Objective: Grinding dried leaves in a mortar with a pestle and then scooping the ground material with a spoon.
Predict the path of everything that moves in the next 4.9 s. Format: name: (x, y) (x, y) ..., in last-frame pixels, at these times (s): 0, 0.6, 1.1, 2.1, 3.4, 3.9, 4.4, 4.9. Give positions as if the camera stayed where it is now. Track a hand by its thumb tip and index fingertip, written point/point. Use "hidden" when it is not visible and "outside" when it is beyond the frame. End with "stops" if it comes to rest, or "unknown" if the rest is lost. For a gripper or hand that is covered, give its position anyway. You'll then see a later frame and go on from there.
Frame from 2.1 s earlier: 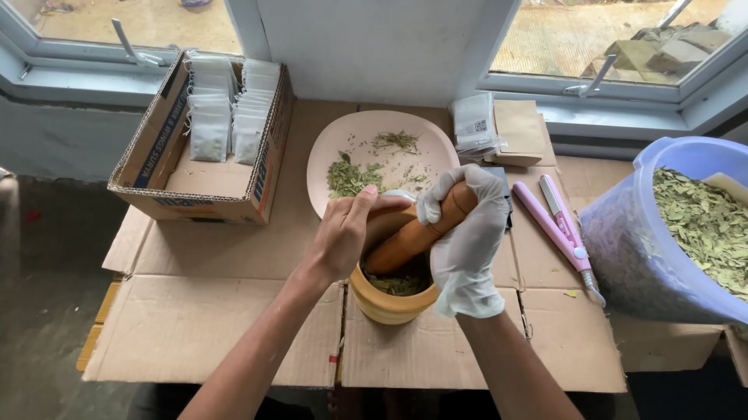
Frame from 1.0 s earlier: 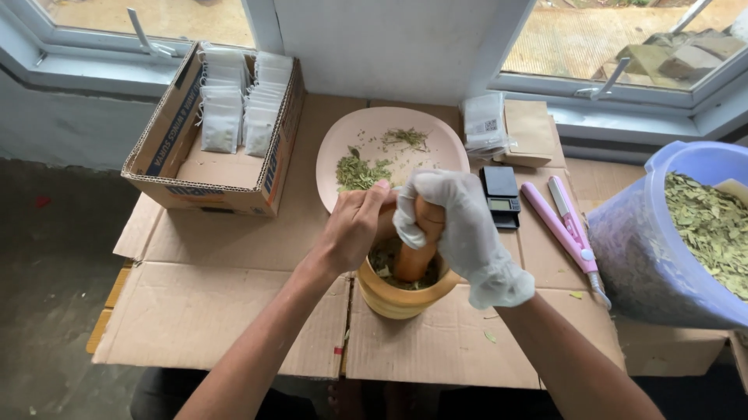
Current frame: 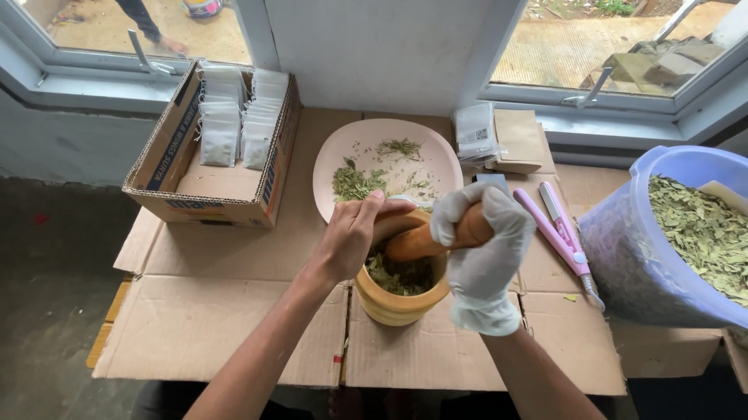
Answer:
wooden pestle: (435, 237) (414, 252) (409, 234) (428, 237) (420, 225) (437, 231) (417, 245) (432, 248)
left hand: (379, 190)/(417, 203) (391, 190)/(425, 206) (380, 192)/(411, 206) (387, 201)/(418, 204) (377, 200)/(377, 214) (394, 201)/(427, 207) (383, 197)/(413, 177) (376, 190)/(410, 171)
right hand: (485, 193)/(444, 221) (394, 219)/(400, 255) (400, 184)/(395, 218) (486, 160)/(447, 199) (390, 173)/(419, 155) (488, 147)/(443, 184) (389, 224)/(393, 263) (436, 185)/(433, 213)

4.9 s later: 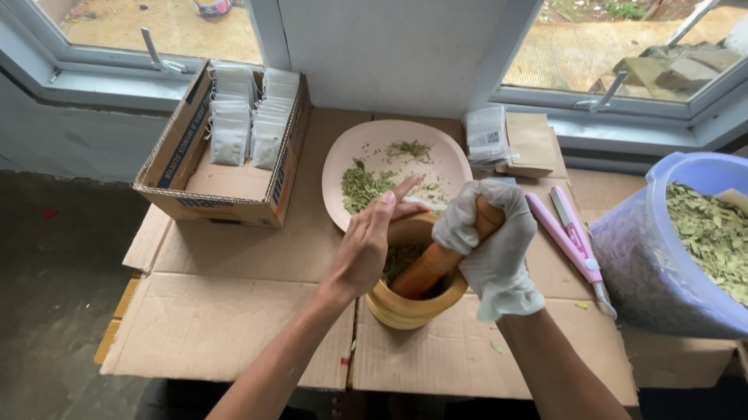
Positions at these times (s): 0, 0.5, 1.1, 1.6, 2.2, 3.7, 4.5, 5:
wooden pestle: (444, 253) (458, 250) (459, 250) (459, 241) (425, 243) (437, 245) (407, 250) (430, 246)
left hand: (387, 193)/(422, 174) (415, 221)/(430, 208) (417, 210)/(438, 201) (421, 207)/(436, 201) (423, 214)/(434, 204) (427, 210)/(436, 217) (429, 222)/(431, 225) (429, 215)/(435, 218)
right hand: (449, 189)/(446, 218) (458, 200)/(446, 237) (518, 189)/(486, 215) (458, 182)/(448, 222) (399, 208)/(402, 251) (461, 189)/(451, 210) (376, 208)/(393, 239) (416, 190)/(413, 217)

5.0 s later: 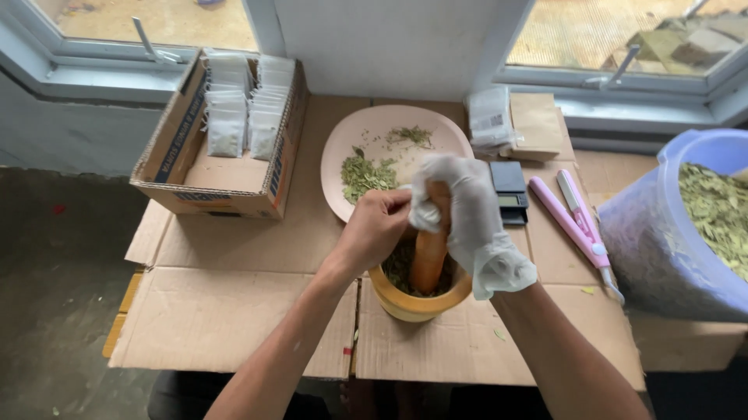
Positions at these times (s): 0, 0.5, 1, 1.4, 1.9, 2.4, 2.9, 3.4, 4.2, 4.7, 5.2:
wooden pestle: (431, 238) (446, 232) (436, 254) (419, 233) (444, 243) (460, 230) (428, 240) (413, 234) (435, 229) (439, 238) (437, 239)
left hand: (431, 205)/(438, 209) (434, 202)/(442, 203) (432, 206)/(444, 204) (414, 221)/(421, 224) (432, 203)/(443, 199) (432, 201)/(445, 198) (435, 211)/(443, 210) (424, 218)/(427, 224) (419, 214)/(423, 218) (428, 200)/(441, 199) (422, 204)/(438, 206)
right hand: (416, 180)/(413, 209) (509, 175)/(481, 193) (412, 219)/(410, 242) (379, 207)/(380, 232) (442, 174)/(436, 202) (454, 196)/(447, 222) (434, 169)/(424, 187) (353, 206)/(359, 223) (415, 181)/(408, 215) (456, 186)/(437, 213) (426, 184)/(421, 211)

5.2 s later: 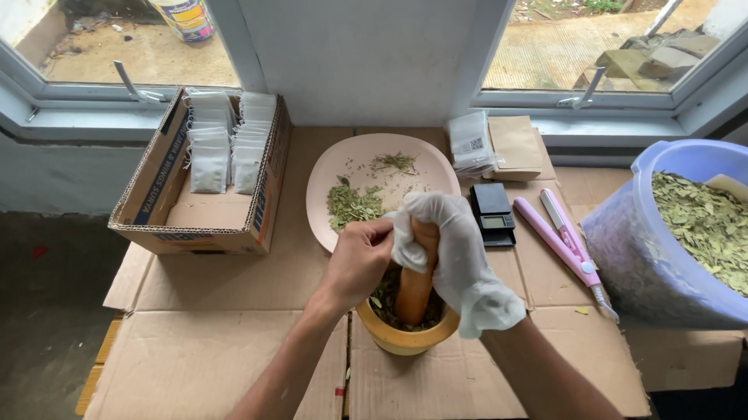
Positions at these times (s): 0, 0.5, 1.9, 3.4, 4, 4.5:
left hand: (402, 231)/(419, 233) (414, 229)/(428, 221) (410, 228)/(424, 230) (411, 228)/(421, 229) (410, 228)/(419, 227) (409, 233)/(422, 233)
right hand: (401, 213)/(399, 240) (383, 240)/(372, 252) (447, 213)/(433, 241) (416, 194)/(416, 233) (470, 203)/(460, 242) (382, 243)/(387, 269)

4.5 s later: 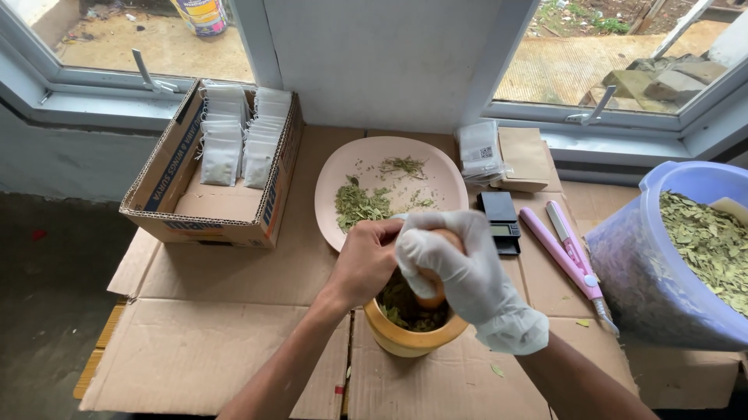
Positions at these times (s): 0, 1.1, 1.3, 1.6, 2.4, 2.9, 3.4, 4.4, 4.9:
wooden pestle: (434, 271) (436, 274) (441, 264) (441, 270) (426, 270) (452, 278) (473, 271) (447, 257) (429, 257)
right hand: (399, 240)/(401, 266) (419, 224)/(416, 248) (405, 231)/(416, 263) (405, 251)/(405, 271) (389, 234)/(401, 270) (454, 228)/(443, 265) (535, 212)/(508, 239) (474, 190)/(455, 228) (448, 186)/(438, 219)

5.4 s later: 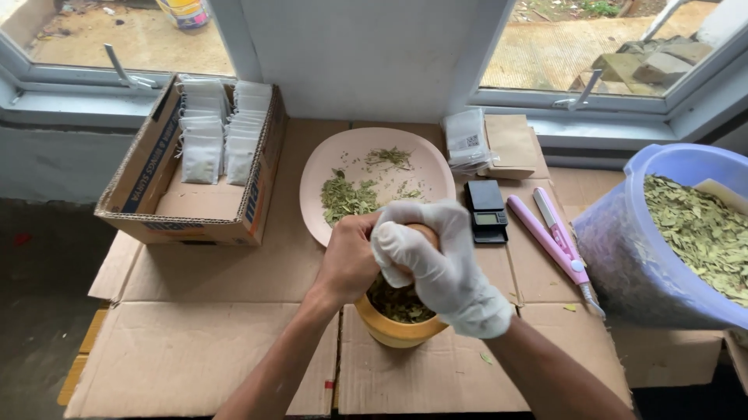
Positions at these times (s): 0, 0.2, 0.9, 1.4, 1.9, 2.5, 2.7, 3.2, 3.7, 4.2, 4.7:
wooden pestle: (410, 255) (416, 256) (410, 270) (398, 262) (405, 259) (417, 267) (408, 272) (409, 271) (436, 271) (401, 266) (399, 259)
left hand: (409, 230)/(418, 231) (404, 222)/(416, 221) (408, 220)/(417, 219) (411, 233)/(419, 225) (405, 228)/(417, 227) (407, 225)/(423, 215) (412, 229)/(425, 234) (375, 208)/(397, 268) (363, 204)/(422, 233) (373, 198)/(426, 235) (378, 196)/(411, 252)
right hand: (371, 222)/(378, 256) (415, 185)/(429, 223) (421, 222)/(424, 236) (369, 258)/(372, 276) (368, 228)/(373, 256) (402, 234)/(399, 259) (401, 217)/(413, 250) (384, 206)/(390, 238) (430, 207)/(433, 257) (407, 217)/(390, 252) (380, 208)/(384, 242)

